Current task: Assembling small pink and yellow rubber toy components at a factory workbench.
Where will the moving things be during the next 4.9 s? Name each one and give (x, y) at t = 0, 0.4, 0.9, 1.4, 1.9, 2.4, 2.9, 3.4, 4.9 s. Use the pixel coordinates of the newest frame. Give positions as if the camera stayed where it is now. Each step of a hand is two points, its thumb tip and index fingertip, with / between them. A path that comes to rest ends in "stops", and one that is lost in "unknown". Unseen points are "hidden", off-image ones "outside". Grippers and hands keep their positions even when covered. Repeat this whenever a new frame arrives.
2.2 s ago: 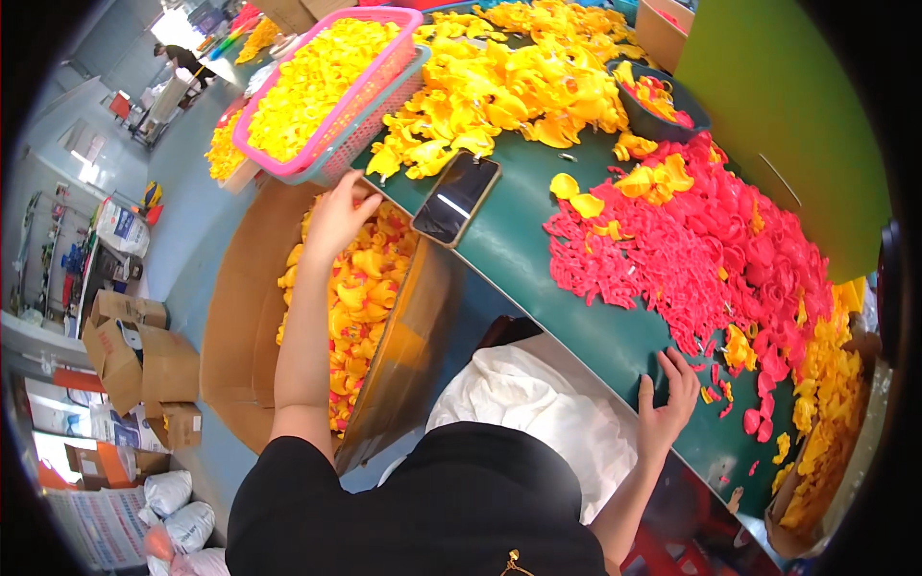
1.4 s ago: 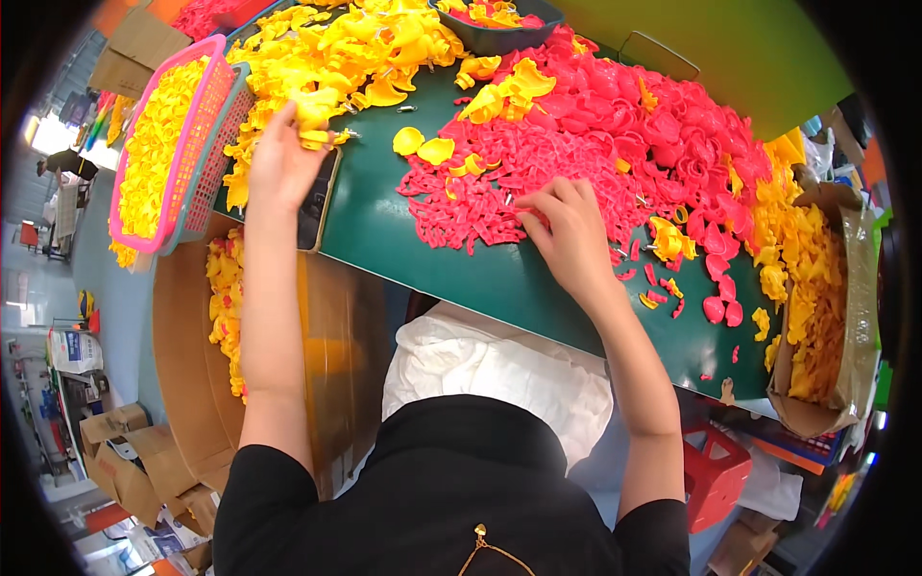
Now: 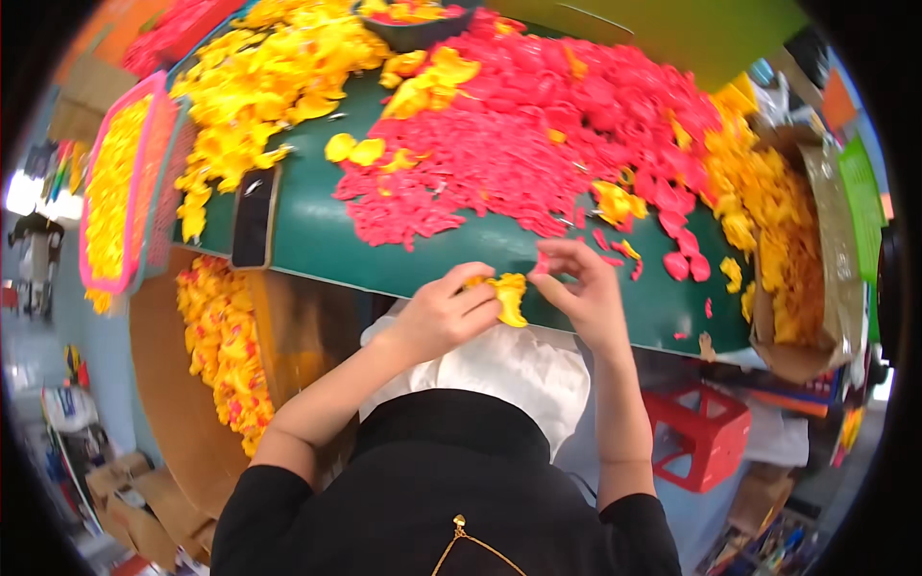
yellow toy shell half: (506, 297) (517, 297) (521, 291) (520, 290) (516, 287) (511, 285) (496, 285) (495, 288) (490, 273)
small pink toothed strip: (540, 268) (558, 280) (550, 266) (533, 289) (528, 290) (524, 293) (509, 297) (504, 306) hidden
pink dome piece: hidden hidden hidden hidden hidden hidden hidden (623, 141) (510, 271)
left hand: (484, 319)/(490, 309) (497, 319)/(508, 307) (509, 316)/(518, 303) (512, 316)/(519, 302) (496, 312)/(508, 303) (498, 310)/(506, 296) (481, 309)/(498, 299) stops
right hand: (534, 282)/(538, 247) (554, 289)/(552, 261) (559, 279)/(564, 265) (542, 303)/(548, 298) (573, 268)/(573, 253) (622, 166)/(621, 151) (632, 155)/(629, 140) (623, 147)/(624, 133) (513, 273)/(524, 269)

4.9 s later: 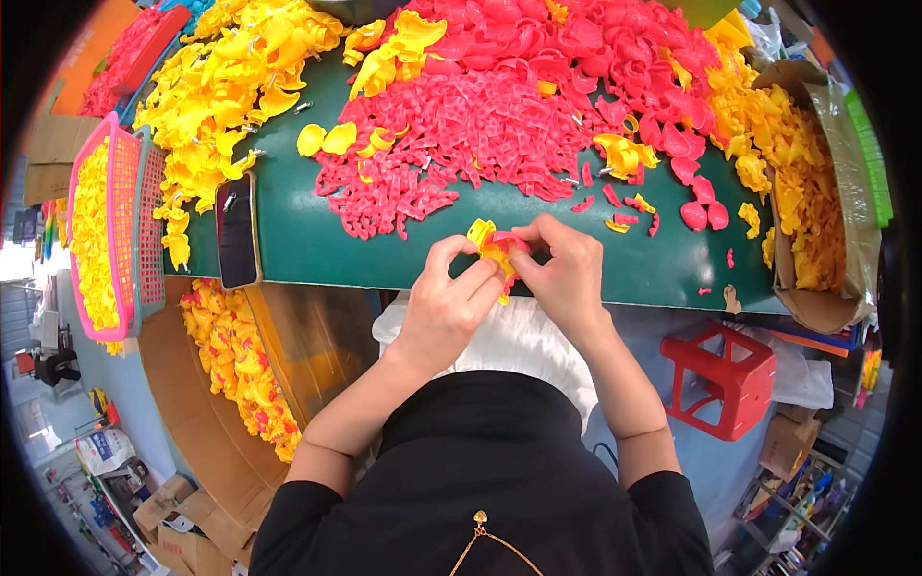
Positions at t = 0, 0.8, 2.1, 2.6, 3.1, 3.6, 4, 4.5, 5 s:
yellow toy shell half: (488, 248) (493, 246) (551, 292) (494, 275) (501, 279) (501, 277) (508, 299) (512, 293) (532, 260)
pink dome piece: (510, 242) (510, 239) (520, 294) (473, 289) (494, 294) (503, 299) (515, 328) (524, 305) (534, 279)
yellow toy shell half: hidden hidden hidden (591, 279) (569, 288) (571, 278) (555, 335) (559, 326) (583, 331)
left hand: (485, 289)/(497, 276) (492, 288)/(502, 272) (508, 273)/(560, 250) (442, 282)/(503, 227) (470, 291)/(509, 233) (485, 303)/(503, 238) (510, 342)/(514, 249) (518, 330)/(515, 239) (523, 321)/(522, 229)
right hand: (514, 244)/(524, 238) (523, 251)/(527, 234) (752, 177)/(758, 148) (566, 274)/(589, 240) (565, 300)/(575, 249) (552, 279)/(576, 238) (521, 330)/(540, 270) (519, 330)/(534, 266) (531, 313)/(562, 252)

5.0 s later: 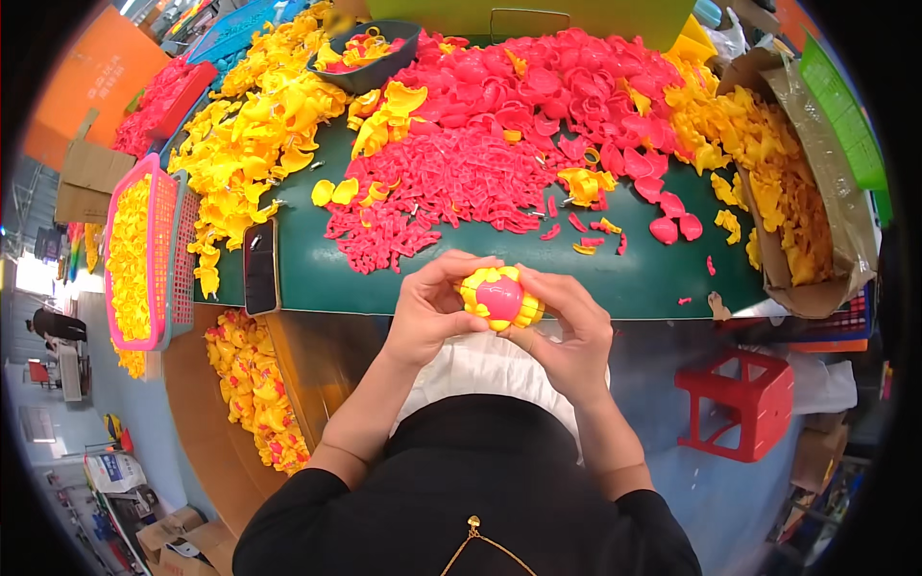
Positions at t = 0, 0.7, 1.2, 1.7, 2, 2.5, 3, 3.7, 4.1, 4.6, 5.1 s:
yellow toy shell half: (497, 282) (501, 293) (492, 291) (463, 295) (493, 312) (488, 306) (492, 326) (497, 328) (492, 347) stops
pink dome piece: (500, 298) (500, 311) (499, 302) (445, 300) (468, 309) (468, 295) (479, 313) (488, 313) (487, 329) stops
yellow toy shell half: (507, 315) (519, 299) (507, 290) (533, 299) (554, 280) stops
small metal spring pin: hidden hidden hidden (541, 218) (536, 234) (527, 261) (515, 294) (513, 297) (513, 313) stops
left hand: (489, 332)/(488, 258) (506, 325)/(502, 256) (504, 310)/(496, 256) (428, 288)/(472, 261) (453, 283)/(517, 283) (443, 264)/(512, 286) (463, 281)/(519, 315) (474, 282)/(524, 320) (485, 301)/(523, 347) (472, 293)/(528, 351) (472, 308)/(502, 316)
right hand: (503, 331)/(521, 273) (515, 326)/(520, 277) (532, 305)/(523, 263) (561, 290)/(558, 284) (553, 226)/(551, 212) (559, 252)/(561, 238) (520, 302)/(521, 291) (518, 304)/(520, 296) (517, 316)/(512, 297) (516, 327)/(506, 317) (515, 319)/(509, 306)

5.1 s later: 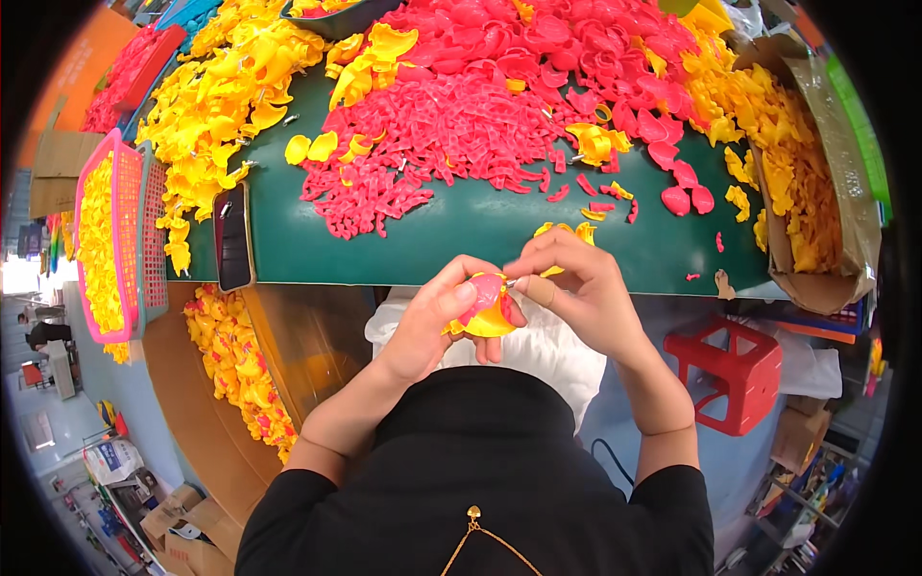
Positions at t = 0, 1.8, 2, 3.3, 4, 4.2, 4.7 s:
yellow toy shell half: (487, 317) (489, 357) (466, 290) (467, 316) (505, 323) (491, 297) (460, 267)
pink dome piece: (483, 292) (490, 369) (440, 274) (465, 293) (488, 304) (466, 282) (451, 281)
yellow toy shell half: (562, 242) (562, 242) (562, 242) (562, 242) (562, 242) (555, 242) (534, 228)
small metal spring pin: (511, 282) (532, 337) (469, 243) (503, 295) (525, 280) (494, 249) (436, 240)
left hand: (469, 278)/(500, 284) (498, 393)/(496, 337) (414, 262)/(473, 244) (484, 304)/(478, 274) (469, 280)/(528, 298) (441, 257)/(504, 254) (430, 285)/(463, 222)
right hand: (517, 288)/(510, 274) (523, 355)/(517, 316) (588, 271)/(592, 243) (501, 306)/(494, 275) (566, 283)/(556, 253) (576, 268)/(556, 243) (534, 251)/(543, 202)

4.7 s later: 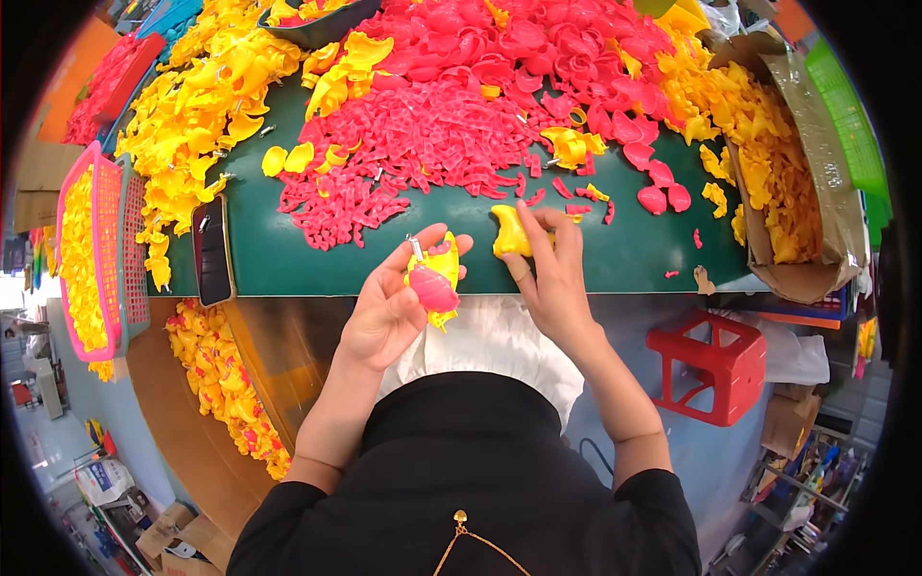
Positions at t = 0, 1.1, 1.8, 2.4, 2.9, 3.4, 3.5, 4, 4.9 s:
yellow toy shell half: (439, 274) (453, 281) (458, 286) (458, 259) (433, 240) (455, 239) (457, 241) (475, 242) (263, 334)
pink dome piece: (431, 288) (463, 314) (468, 290) (459, 248) (432, 229) (463, 228) (465, 228) hidden hidden
yellow toy shell half: (511, 232) (479, 281) (469, 309) (463, 273) (431, 259) (454, 252) (457, 253) (481, 252) (269, 342)
small metal spring pin: (415, 248) (462, 292) (420, 283) (416, 256) (390, 235) (426, 226) (433, 227) (470, 226) hidden
small yellow ring: (578, 115) (578, 115) (578, 115) (584, 116) (589, 116) (492, 242) (493, 242) hidden hidden
left hand: (409, 292)/(441, 228) (462, 329)/(448, 232) (475, 333)/(463, 254) (484, 295)/(450, 237) (449, 264)/(432, 213) (468, 264)/(460, 217) (471, 264)/(463, 219) (483, 266)/(480, 218) (283, 358)/(263, 320)
right hand: (512, 255)/(520, 206) (466, 317)/(474, 252) (477, 323)/(478, 262) (587, 123)/(588, 113) (579, 139)/(585, 129) (487, 258)/(500, 198) (487, 259)/(505, 195) (485, 264)/(538, 178) (525, 244)/(519, 211)

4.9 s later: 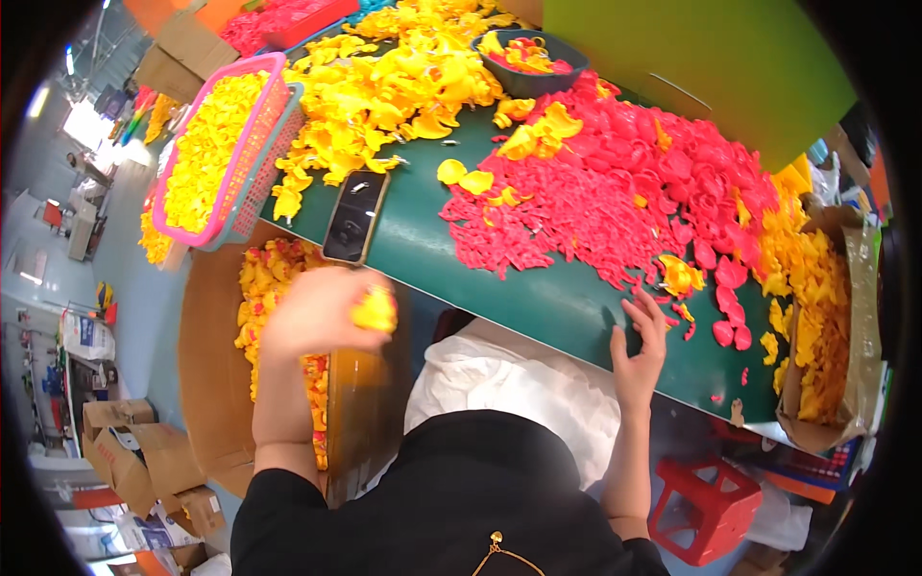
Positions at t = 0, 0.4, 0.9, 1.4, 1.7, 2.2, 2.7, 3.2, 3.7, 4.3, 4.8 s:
yellow toy shell half with pin: hidden hidden (463, 170) (553, 330) (547, 321) (541, 295) (541, 295) (541, 295) (541, 295) (553, 319) (558, 326)
small pink toothed strip: hidden hidden hidden hidden hidden hidden (558, 281) (518, 330) (607, 331) (618, 330) (578, 324)
small metal spring pin: hidden hidden hidden (444, 173) (444, 173) (444, 173) (387, 264) (475, 217) (554, 179) stops
left hand: (382, 336)/(378, 296) (344, 203)/(337, 177) (442, 192)/(455, 181) (537, 347)/(552, 330) (538, 348)/(546, 334) (485, 281)/(483, 248) (394, 249)/(385, 237) (439, 253)/(423, 234) (551, 256)/(577, 248) (546, 325)/(556, 295) (559, 354)/(564, 340)
right hand: (619, 331)/(626, 302) (618, 326)/(621, 304) (609, 315)/(612, 294) (625, 287)/(625, 275) (571, 255)/(579, 252) (567, 253)/(568, 248) (564, 293)/(569, 289) (533, 338)/(537, 333) (615, 345)/(620, 338) (622, 341)/(625, 330) (583, 337)/(586, 327)

